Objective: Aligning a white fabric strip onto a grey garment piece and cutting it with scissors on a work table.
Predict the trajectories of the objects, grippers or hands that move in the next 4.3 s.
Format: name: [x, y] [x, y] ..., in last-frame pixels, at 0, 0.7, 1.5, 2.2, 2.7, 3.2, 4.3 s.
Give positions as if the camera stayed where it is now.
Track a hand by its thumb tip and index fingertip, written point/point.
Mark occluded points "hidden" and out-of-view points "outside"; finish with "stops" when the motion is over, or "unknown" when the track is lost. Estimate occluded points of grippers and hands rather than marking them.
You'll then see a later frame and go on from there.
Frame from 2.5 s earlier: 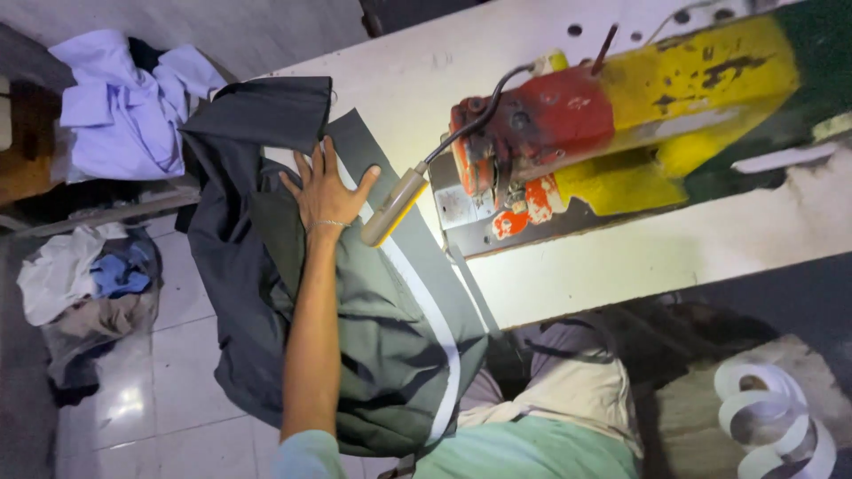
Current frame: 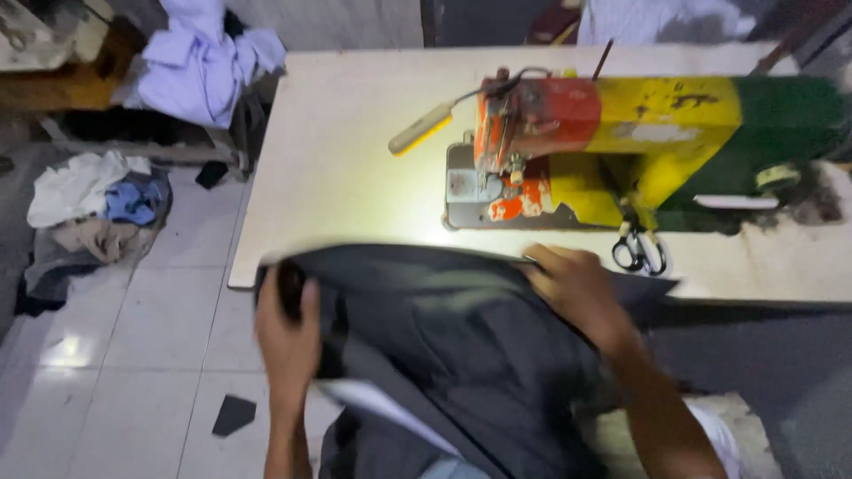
grey garment with white strip: [439, 346] [419, 283] [379, 280] [381, 282] [377, 280] [378, 280] [356, 279]
left hand: [321, 298]/[284, 275] [390, 203]/[386, 162] [381, 215]/[373, 189] [418, 278]/[400, 217] [423, 283]/[406, 222] [423, 283]/[406, 222] [462, 261]/[471, 247]
right hand: [523, 265]/[530, 261] [505, 271]/[527, 253] [500, 235]/[506, 225] [531, 268]/[528, 269] [459, 259]/[462, 257] [516, 227]/[524, 231] [491, 227]/[496, 209]

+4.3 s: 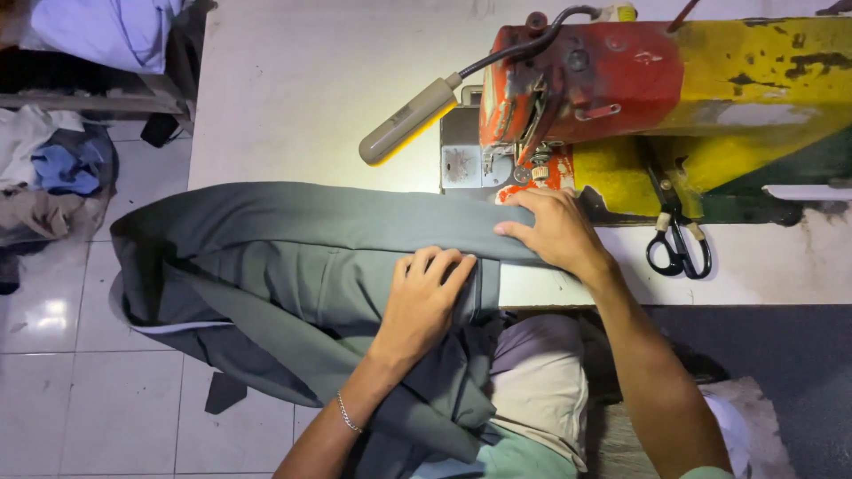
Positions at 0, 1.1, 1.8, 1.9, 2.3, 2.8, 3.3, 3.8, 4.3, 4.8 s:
grey garment with white strip: [333, 306] [329, 265] [338, 292] [336, 297] [333, 299] [332, 297] [336, 326] [335, 325] [337, 324] [350, 320]
left hand: [463, 280]/[473, 262] [482, 280]/[500, 252] [486, 279]/[498, 260] [483, 277]/[495, 259] [488, 281]/[501, 262] [477, 280]/[496, 258] [469, 306]/[471, 309] [466, 301]/[476, 297] [465, 303]/[475, 302] [289, 249]/[251, 240]
right hand: [497, 229]/[502, 205] [491, 212]/[500, 203] [503, 221]/[518, 209] [505, 225]/[517, 209] [492, 223]/[501, 205] [501, 209]/[513, 209] [527, 278]/[515, 274] [529, 273]/[509, 256] [529, 277]/[509, 253] [523, 278]/[512, 251]

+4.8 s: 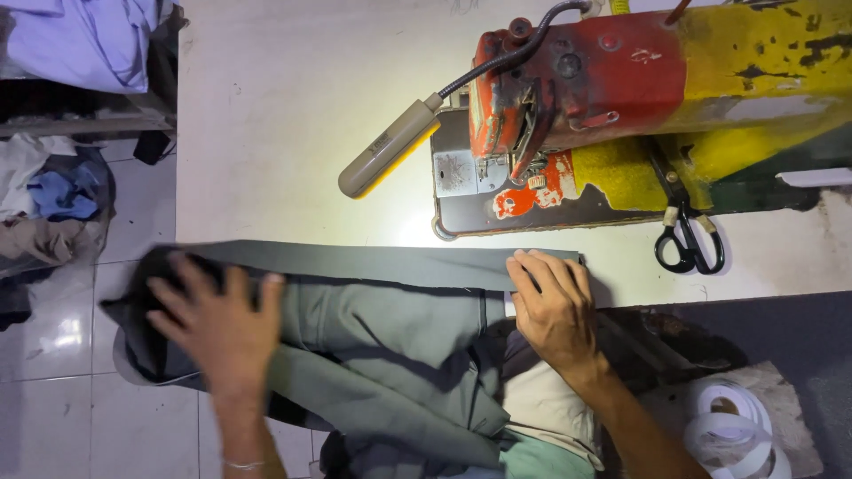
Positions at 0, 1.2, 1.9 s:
left hand: [277, 277]/[238, 269] [486, 309]/[490, 257] [446, 273]/[442, 263]
right hand: [522, 287]/[508, 261] [517, 286]/[509, 252] [529, 266]/[530, 268]

